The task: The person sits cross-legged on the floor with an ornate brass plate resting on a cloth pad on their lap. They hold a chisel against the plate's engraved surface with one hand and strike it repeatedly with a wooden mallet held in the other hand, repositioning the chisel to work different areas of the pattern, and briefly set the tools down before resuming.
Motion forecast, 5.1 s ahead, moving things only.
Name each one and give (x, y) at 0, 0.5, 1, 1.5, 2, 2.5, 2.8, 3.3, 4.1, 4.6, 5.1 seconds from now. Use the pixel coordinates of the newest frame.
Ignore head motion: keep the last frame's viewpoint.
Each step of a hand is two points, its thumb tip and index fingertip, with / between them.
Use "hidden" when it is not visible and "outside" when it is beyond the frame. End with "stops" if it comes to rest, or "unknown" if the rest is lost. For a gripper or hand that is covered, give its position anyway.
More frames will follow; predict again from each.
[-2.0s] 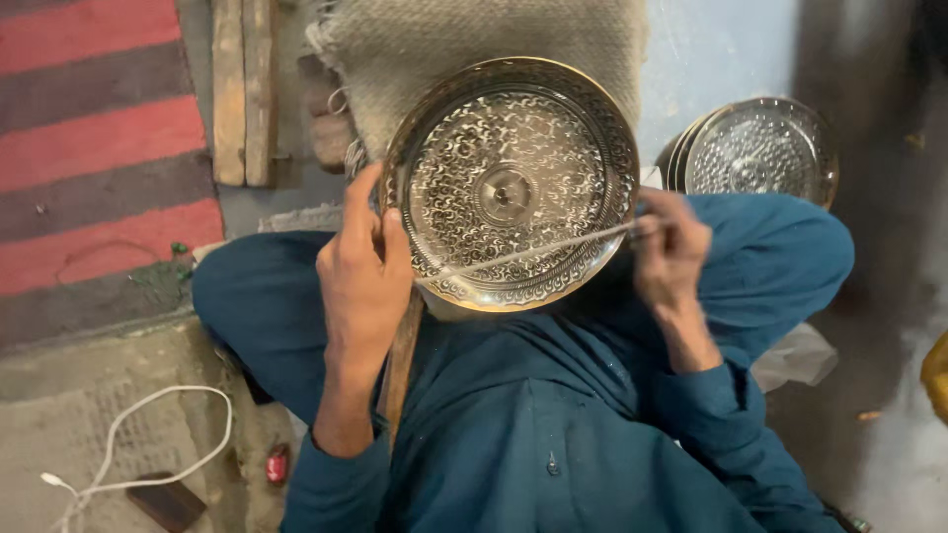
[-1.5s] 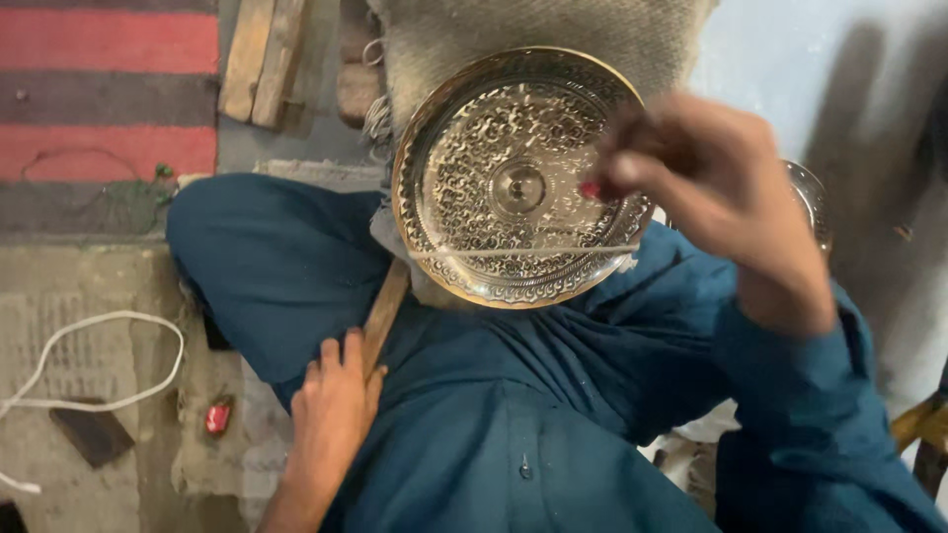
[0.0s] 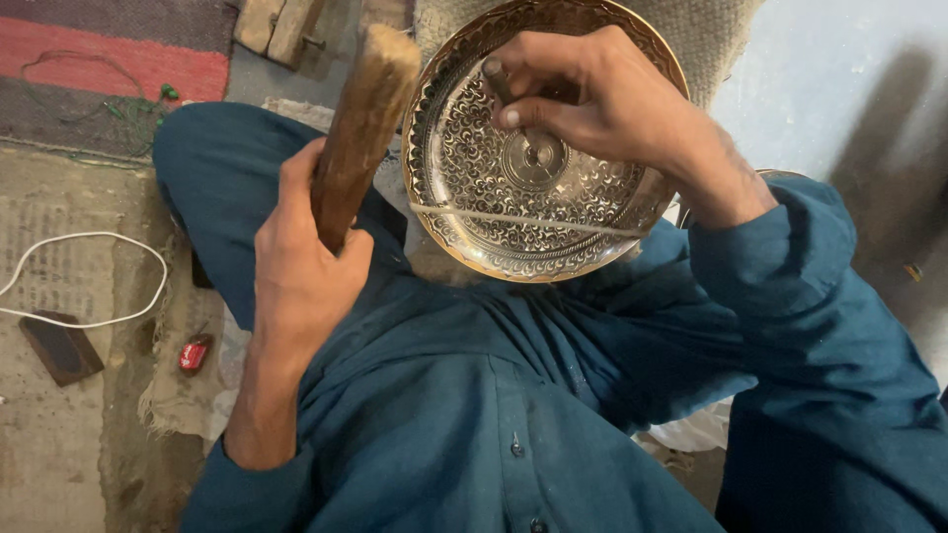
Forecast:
wooden stick mallet: (348, 160) (349, 133) (367, 136) (360, 120) (353, 94) (380, 121) (362, 112) (364, 90) (316, 74) (340, 73) (337, 75)
small red-tipped metal chisel: (498, 89) (498, 94) (507, 97) (506, 87) (504, 92) (517, 101) (515, 88) (519, 93) (526, 86) stops
left hand: (356, 222)/(323, 137) (355, 195)/(319, 88) (328, 179)/(347, 79) (326, 176)/(331, 63) (355, 161)/(334, 48) (334, 156)/(351, 53) (329, 159)/(341, 45) (340, 136)/(340, 18) (323, 145)/(277, 19) (331, 123)/(334, 17) (316, 138)/(317, 20)
right hand: (504, 120)/(495, 77) (513, 123)/(497, 77) (510, 129)/(509, 95) (508, 122)/(515, 87) (512, 125)/(499, 76) (517, 127)/(513, 95) (519, 119)/(529, 82) (520, 121)/(519, 75) (522, 115)/(531, 74) (527, 122)/(525, 70) (529, 119)/(532, 71)

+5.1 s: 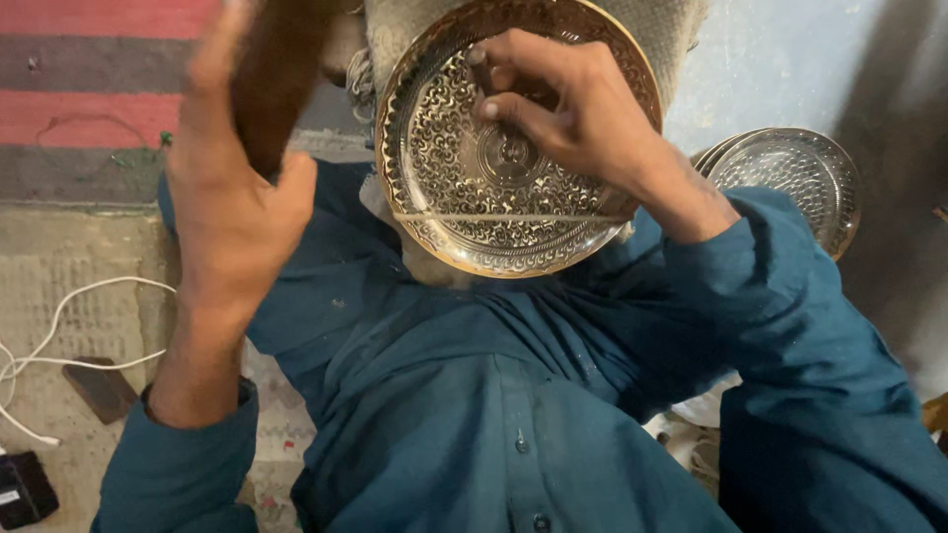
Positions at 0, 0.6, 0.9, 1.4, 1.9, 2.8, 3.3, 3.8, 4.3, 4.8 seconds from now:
wooden stick mallet: (270, 96) (322, 110) (302, 98) (301, 97) (305, 88) (307, 91) (298, 81) (305, 71) (294, 55) (293, 51)
left hand: (280, 159)/(250, 45) (284, 129)/(298, 35) (281, 140)/(289, 40) (275, 133)/(294, 30) (285, 132)/(298, 27) (281, 123)/(307, 20) (282, 114)/(311, 20) (280, 120)/(296, 17) (279, 95)/(302, 1) (275, 100)/outside
right hand: (487, 109)/(481, 60) (490, 116)/(484, 76) (490, 110)/(489, 65) (489, 113)/(494, 75) (490, 106)/(487, 55) (492, 110)/(494, 71) (489, 117)/(483, 68) (492, 103)/(492, 56) (491, 115)/(494, 69) (495, 106)/(497, 58)

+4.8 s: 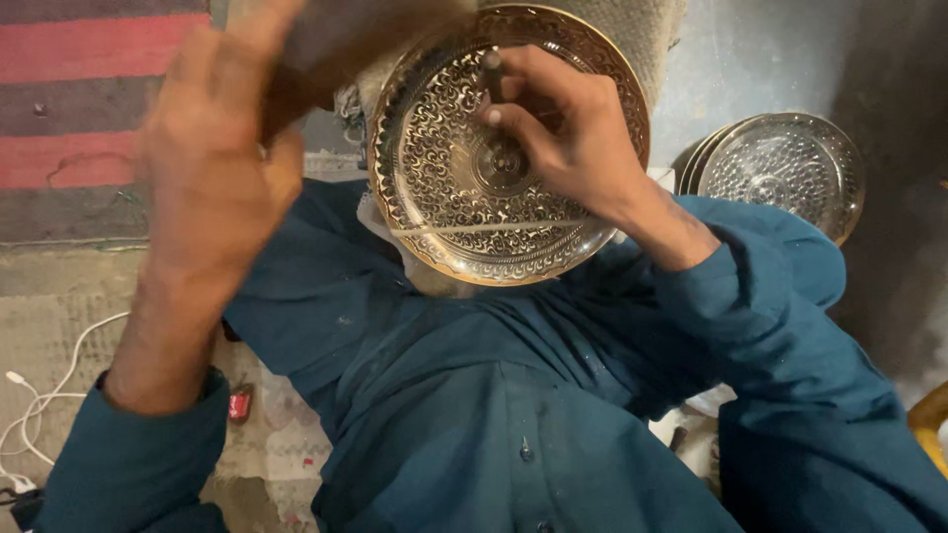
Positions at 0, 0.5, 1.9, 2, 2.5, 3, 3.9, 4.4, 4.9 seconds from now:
wooden stick mallet: (289, 74) (287, 64) (279, 63) (281, 45) (281, 34) (258, 63) (317, 209) (330, 210) (337, 198)
small red-tipped metal chisel: (493, 83) (494, 92) (502, 87) (503, 90) (501, 94) (522, 66) (426, 121) (441, 127) (447, 142)
left hand: (275, 124)/(287, 13) (287, 105)/outside (261, 96)/(301, 3) (278, 104)/outside (265, 88)/(298, 16) (240, 97)/(252, 8) (347, 257)/(305, 205) (341, 254)/(303, 196) (319, 241)/(299, 166)
right hand: (494, 112)/(494, 64) (489, 121)/(488, 72) (500, 115)/(506, 66) (502, 111)/(502, 60) (494, 117)/(497, 68) (525, 89)/(536, 49) (443, 149)/(429, 114) (451, 154)/(450, 123) (457, 161)/(442, 141)

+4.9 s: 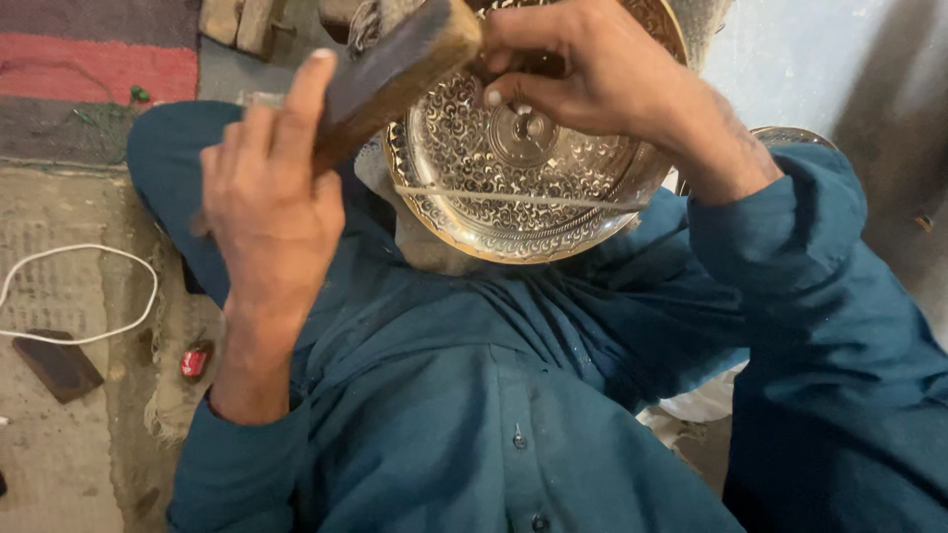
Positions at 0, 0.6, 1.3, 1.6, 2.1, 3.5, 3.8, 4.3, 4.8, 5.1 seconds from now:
ornate engraved brass plate: (535, 118) (535, 118) (535, 118) (519, 121) (497, 129) (503, 122) stops
wooden stick mallet: (344, 118) (297, 119) (309, 341) (309, 341) (309, 341) (320, 211) (322, 212) (172, 171) (145, 144) (123, 153)
small red-tipped metal chisel: (483, 71) (520, 9) (622, 2) (678, 176) (632, 224) (460, 65) (456, 58) (793, 357) hidden hidden
left hand: (313, 170)/(304, 66) (297, 172)/(275, 64) (281, 182)/(275, 126) outside (346, 126)/(342, 52) (364, 274)/(327, 219) (364, 278)/(325, 226) (208, 201)/(168, 161) (187, 183)/(162, 158) (176, 183)/(147, 156)
right hand: (490, 96)/(478, 69) (526, 34)/(527, 23) outside (658, 139)/(670, 172) (614, 199)/(609, 223) (481, 105)/(458, 58) (471, 94)/(448, 38) (793, 344)/(804, 328) (683, 388)/(758, 379) (638, 412)/(660, 409)

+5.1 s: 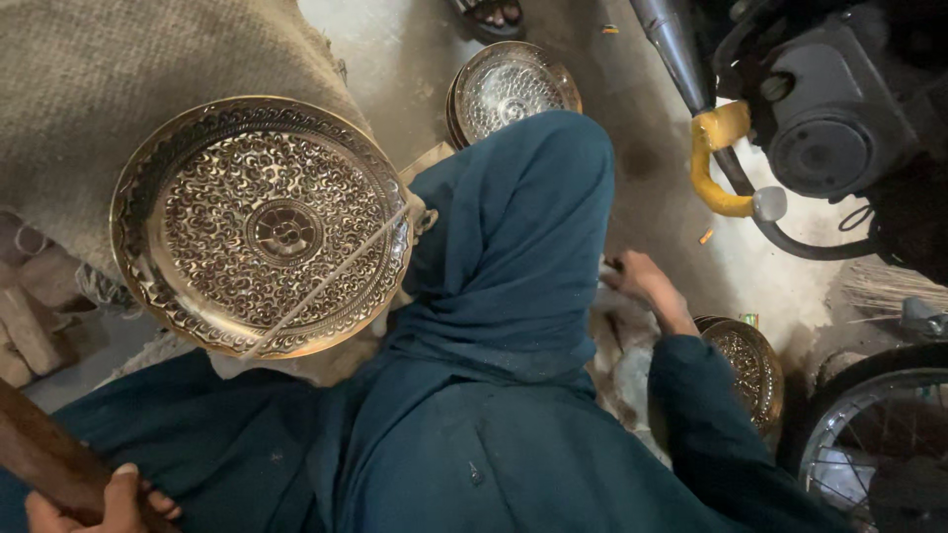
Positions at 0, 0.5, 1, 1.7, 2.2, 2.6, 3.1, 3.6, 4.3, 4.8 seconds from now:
wooden stick mallet: (62, 471) (65, 451) (65, 455) (63, 484) (149, 384) (126, 253) (104, 205) (158, 301) (124, 263) (105, 249)
small red-tipped metal chisel: hidden hidden (642, 167) (300, 104) (208, 160) (199, 63) (208, 109) (213, 120) (215, 125) (221, 130)
left hand: (126, 454)/(84, 458) (131, 436)/(87, 443) (133, 442)/(86, 449) (148, 455)/(88, 473) (229, 377)/(175, 389) (221, 256)/(152, 268) (168, 210)/(84, 210) (248, 321)/(169, 310) (182, 305)/(57, 255) (156, 295)/(40, 223)
right hand: (583, 270)/(594, 255) (582, 241)/(576, 215) (612, 161)/(616, 166) (310, 120)/(279, 93) (245, 162)/(204, 157) (232, 88)/(184, 66) (239, 125)/(204, 103) (239, 136)/(193, 116) (239, 139)/(208, 121) (244, 145)/(211, 126)

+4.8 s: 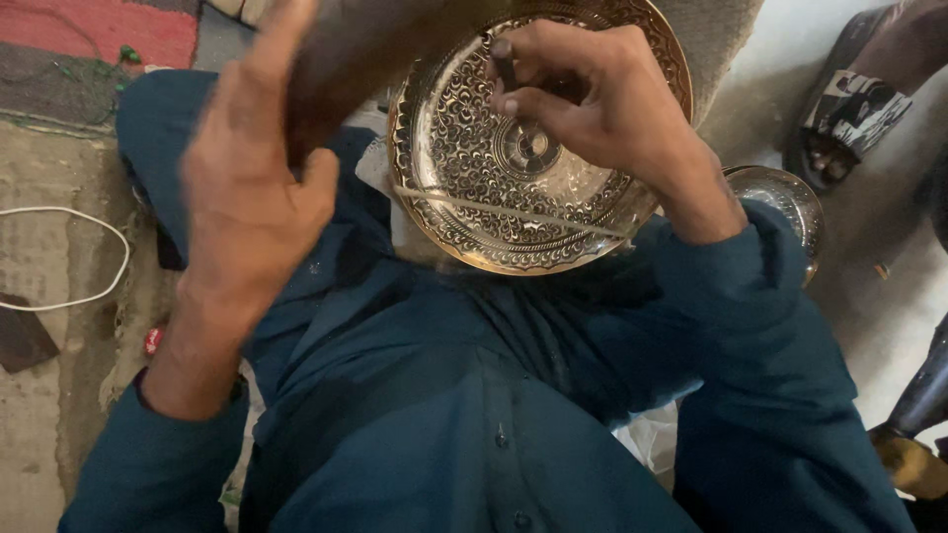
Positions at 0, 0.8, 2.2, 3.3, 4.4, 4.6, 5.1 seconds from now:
wooden stick mallet: (326, 86) (309, 86) (292, 67) (271, 56) (334, 54) stops
left hand: (318, 140)/(308, 20) (310, 142)/(279, 45) (305, 123)/outside (299, 108)/outside (278, 90)/outside (283, 70)/outside (279, 81)/outside
right hand: (505, 102)/(503, 64) (506, 95)/(507, 55) (513, 95)/(513, 49) (518, 96)/(519, 59) (515, 103)/(523, 74) (516, 104)/(521, 65) (518, 101)/(523, 73)

